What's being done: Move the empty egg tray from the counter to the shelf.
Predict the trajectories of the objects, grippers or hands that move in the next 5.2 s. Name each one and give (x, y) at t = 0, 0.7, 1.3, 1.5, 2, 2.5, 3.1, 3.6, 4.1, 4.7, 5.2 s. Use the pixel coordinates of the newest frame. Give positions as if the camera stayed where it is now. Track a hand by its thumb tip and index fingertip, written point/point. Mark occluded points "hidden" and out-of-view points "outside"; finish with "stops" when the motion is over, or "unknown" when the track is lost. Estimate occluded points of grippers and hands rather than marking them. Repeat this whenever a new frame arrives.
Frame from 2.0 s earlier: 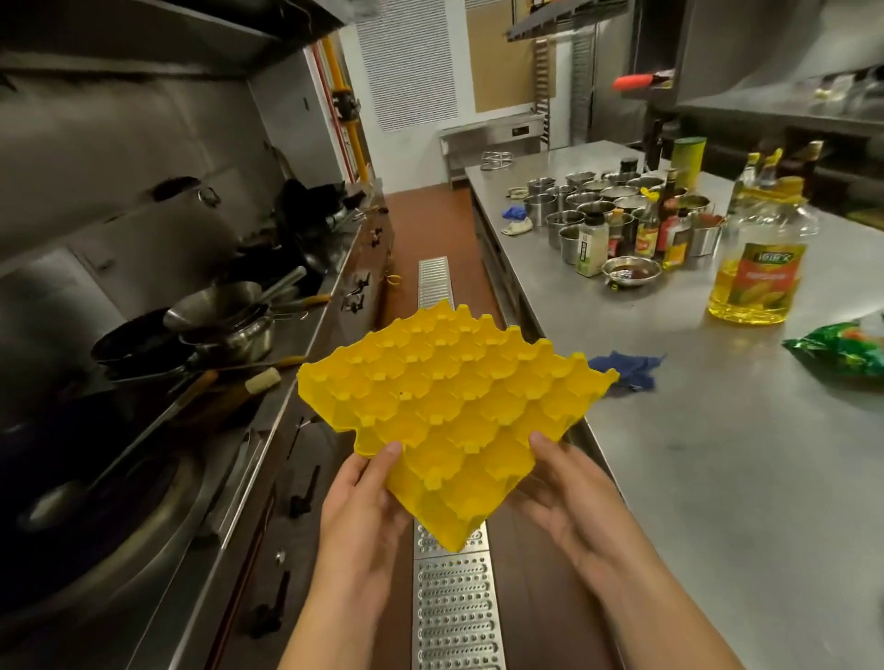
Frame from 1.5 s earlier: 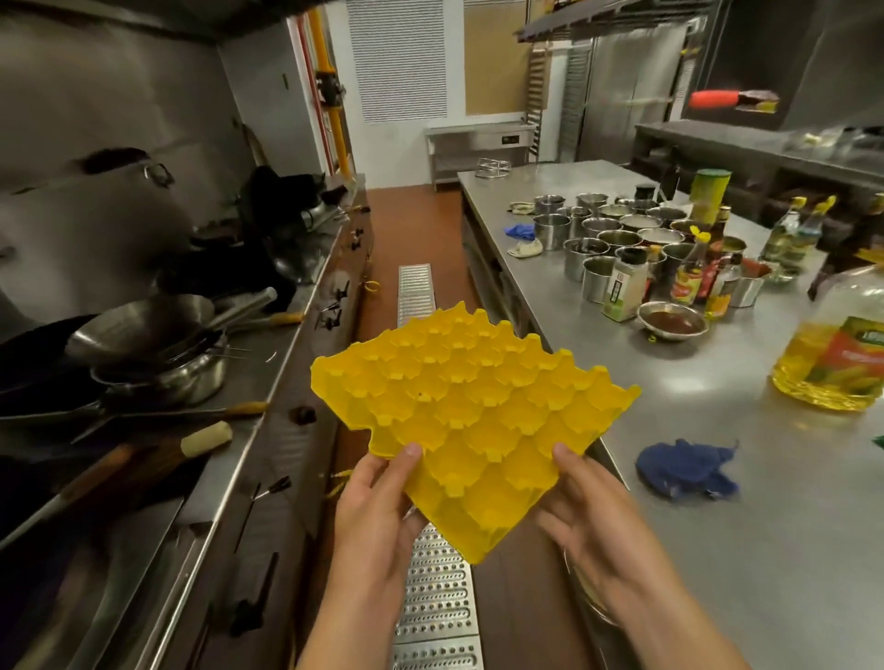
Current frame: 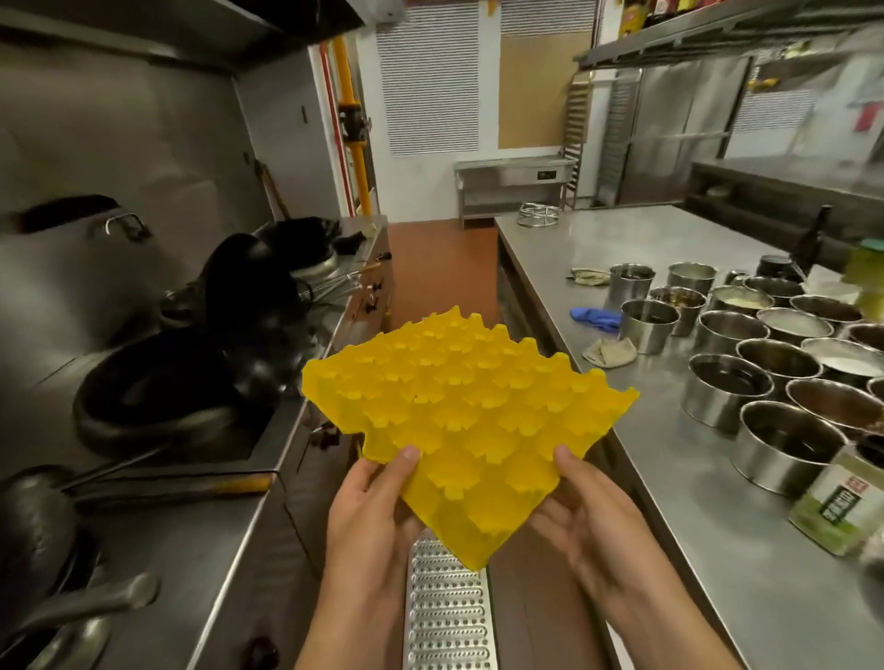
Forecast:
empty yellow egg tray: (466, 414) (485, 296) (496, 246) (482, 244) (453, 217) (466, 201) (456, 188) (444, 182) (445, 180) (446, 164) (445, 165)
left hand: (413, 450)/(413, 436) (458, 315)/(457, 311) (473, 257)/(470, 258) (461, 255)/(459, 257) (434, 226)/(434, 228) (451, 208)/(450, 209) (444, 194)/(443, 195) (432, 188)/(432, 189) (435, 184)/(435, 185) (437, 168)/(437, 169) (437, 169)/(436, 169)
right hand: (553, 449)/(529, 441) (536, 310)/(523, 316) (534, 253)/(523, 260) (516, 251)/(508, 258) (481, 224)/(475, 227) (487, 204)/(483, 210) (475, 192)/(471, 196) (459, 185)/(456, 188) (459, 181)/(456, 185) (459, 167)/(456, 169) (456, 168)/(453, 171)

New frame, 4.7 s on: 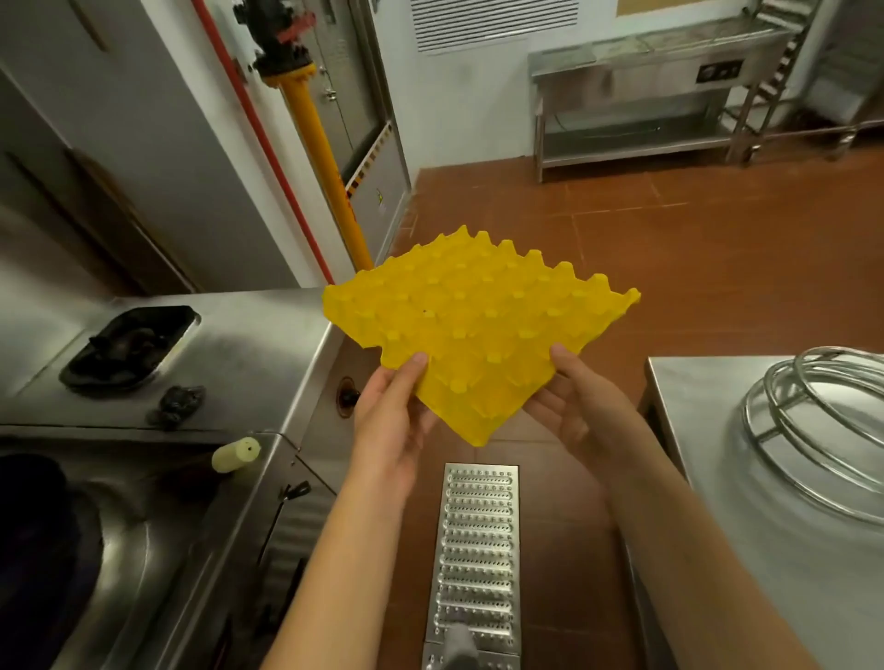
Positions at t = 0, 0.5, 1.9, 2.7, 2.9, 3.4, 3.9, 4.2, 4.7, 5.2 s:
empty yellow egg tray: (477, 322) (485, 228) (588, 64) (659, 38) (684, 30) (770, 7) outside outside outside outside
left hand: (424, 359)/(425, 348) (452, 250)/(452, 245) (566, 73)/(567, 71) (637, 45)/(640, 45) (661, 34)/(663, 34) (741, 11)/(744, 13) outside outside outside outside
right hand: (548, 346)/(528, 343) (531, 243)/(520, 249) (619, 73)/(610, 78) (678, 47)/(674, 55) (704, 42)/(699, 46) (788, 18)/(782, 27) outside outside outside outside

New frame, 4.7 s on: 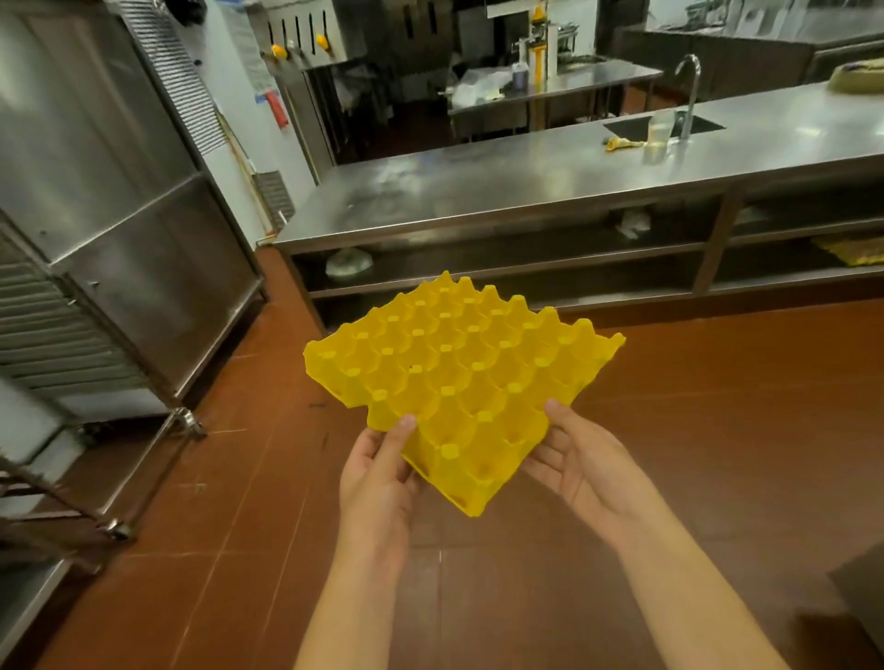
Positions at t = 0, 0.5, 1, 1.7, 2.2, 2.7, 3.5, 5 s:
empty yellow egg tray: (460, 380) (437, 299) (456, 224) (479, 164) (507, 154) (580, 127) (671, 101) outside
left hand: (409, 418)/(410, 404) (404, 325)/(404, 316) (425, 237)/(427, 233) (460, 175)/(458, 181) (492, 169)/(491, 169) (557, 132)/(561, 137) (650, 111)/(652, 115) (879, 92)/(882, 100)
right hand: (540, 402)/(519, 396) (492, 310)/(480, 311) (490, 238)/(486, 243) (505, 179)/(500, 181) (526, 167)/(523, 168) (592, 138)/(601, 152) (687, 113)/(685, 119) outside

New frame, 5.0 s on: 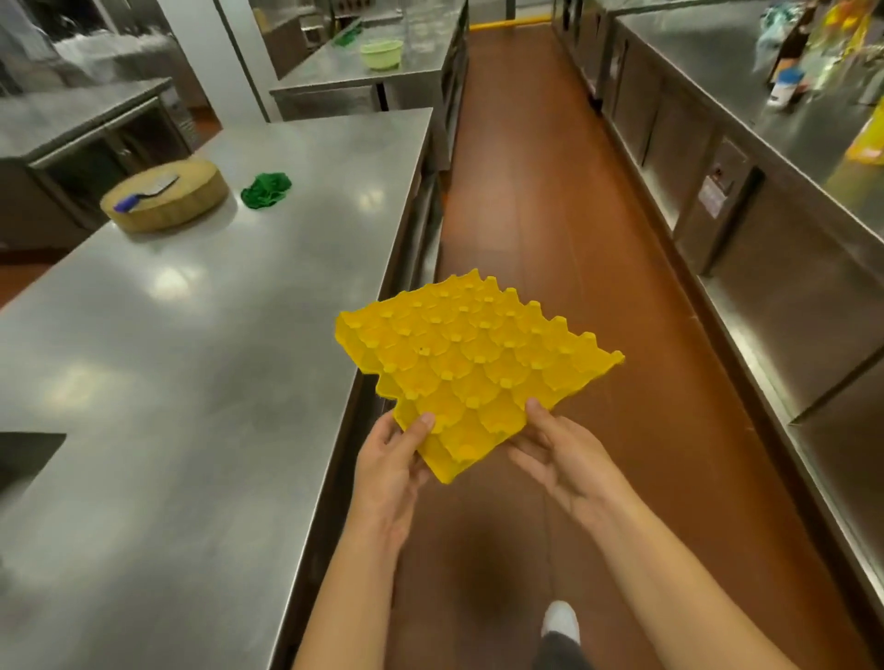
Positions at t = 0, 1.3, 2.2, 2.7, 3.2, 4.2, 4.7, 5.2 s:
empty yellow egg tray: (470, 363) (632, 126) (520, 118) (499, 130) (475, 167) (470, 226) (466, 250) (449, 276)
left hand: (430, 414)/(425, 399) (599, 158)/(599, 157) (520, 132)/(513, 139) (498, 147)/(493, 151) (479, 179)/(473, 185) (474, 236)/(471, 238) (470, 267)/(472, 270) (459, 296)/(457, 303)
right hand: (524, 402)/(509, 401) (659, 151)/(654, 154) (545, 130)/(539, 139) (522, 138)/(518, 146) (497, 170)/(494, 176) (494, 220)/(490, 223) (488, 248)/(485, 250) (469, 272)/(466, 274)

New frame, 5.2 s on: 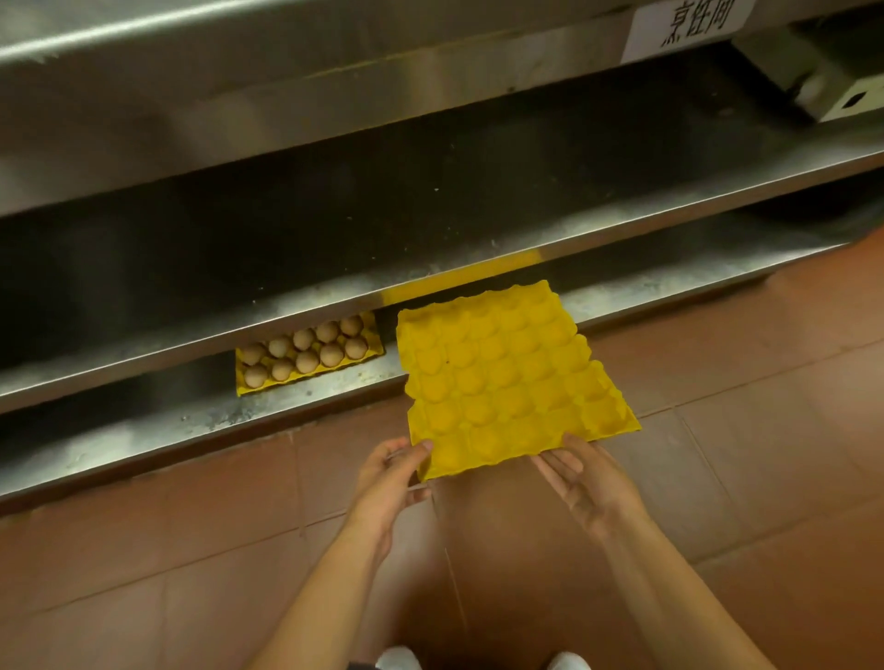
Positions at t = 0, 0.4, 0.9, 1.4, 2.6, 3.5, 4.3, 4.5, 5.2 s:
empty yellow egg tray: (506, 378) (487, 358) (480, 340) (449, 343) (440, 324) (436, 318) (455, 322) stops
left hand: (430, 443)/(421, 441) (428, 401)/(423, 397) (427, 375)/(424, 367) (391, 386)/(395, 388) (347, 372)/(387, 366) (343, 364)/(381, 357) (341, 354)/(384, 340) (355, 342)/(397, 327) (428, 243)/(490, 243)
right hand: (556, 436)/(553, 425) (531, 389)/(527, 384) (517, 362)/(514, 359) (489, 365)/(485, 369) (541, 340)/(505, 342) (536, 324)/(501, 325) (536, 316)/(490, 318) (528, 306)/(484, 307) (583, 230)/(520, 236)

